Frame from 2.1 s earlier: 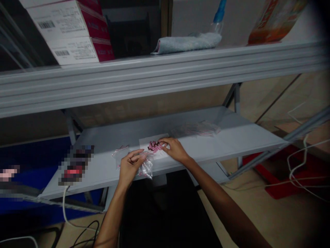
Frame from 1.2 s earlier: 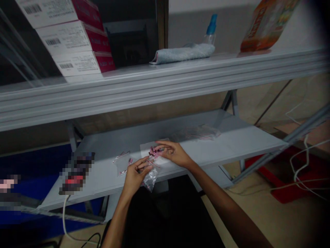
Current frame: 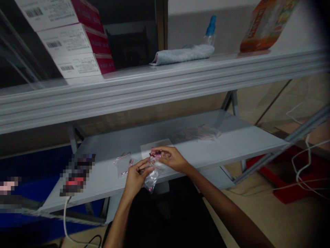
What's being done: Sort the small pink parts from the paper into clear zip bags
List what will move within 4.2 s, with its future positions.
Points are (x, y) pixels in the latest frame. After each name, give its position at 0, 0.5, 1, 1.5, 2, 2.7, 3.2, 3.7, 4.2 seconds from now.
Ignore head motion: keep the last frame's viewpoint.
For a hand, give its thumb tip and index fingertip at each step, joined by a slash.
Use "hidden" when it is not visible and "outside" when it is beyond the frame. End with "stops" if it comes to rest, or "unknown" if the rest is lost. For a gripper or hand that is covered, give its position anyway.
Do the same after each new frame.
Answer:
left hand: (154, 169)/(151, 158) (154, 167)/(151, 157) (154, 167)/(151, 157) (150, 163)/(149, 156) (148, 165)/(149, 165) stops
right hand: (158, 159)/(152, 150) (165, 151)/(159, 143) (160, 157)/(156, 148) (153, 165)/(150, 153) (151, 165)/(151, 165) (151, 164)/(152, 167) (151, 163)/(152, 164) stops

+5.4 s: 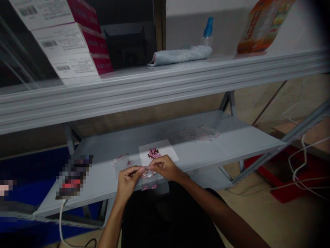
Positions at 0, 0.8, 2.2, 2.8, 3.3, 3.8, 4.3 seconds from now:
clear zip bag with pink parts: (148, 179) (123, 166) (120, 146) stops
left hand: (145, 169)/(146, 171) (122, 162)/(116, 152) (150, 167)/(150, 162) (143, 165)/(144, 160) (146, 165)/(146, 161) (147, 170)/(147, 165) (145, 167)/(143, 160)
right hand: (148, 168)/(150, 172) (149, 166)/(152, 176) (161, 153)/(158, 151) (161, 155)/(162, 156) (152, 165)/(151, 164) (158, 170)/(152, 175) (168, 153)/(162, 153)

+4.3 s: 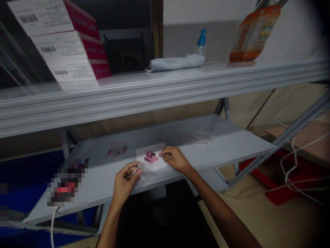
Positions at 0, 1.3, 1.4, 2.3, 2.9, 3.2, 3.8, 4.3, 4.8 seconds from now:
right hand: (164, 156)/(158, 156) (151, 161)/(148, 160) (156, 158)/(154, 157) (146, 168)/(145, 170) (155, 160)/(154, 160) (157, 158)/(156, 158) (155, 156)/(153, 156) (157, 156)/(155, 157) (148, 166)/(146, 165)

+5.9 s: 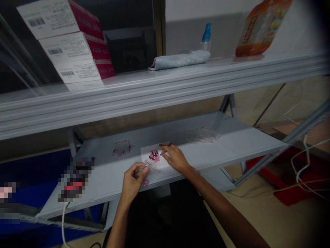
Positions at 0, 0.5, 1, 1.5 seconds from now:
clear zip bag with pink parts: (150, 173) (149, 175) (148, 178) (150, 180)
right hand: (163, 154)/(159, 147) (152, 166)/(147, 160) (153, 170)/(149, 167) (149, 170)/(149, 172)

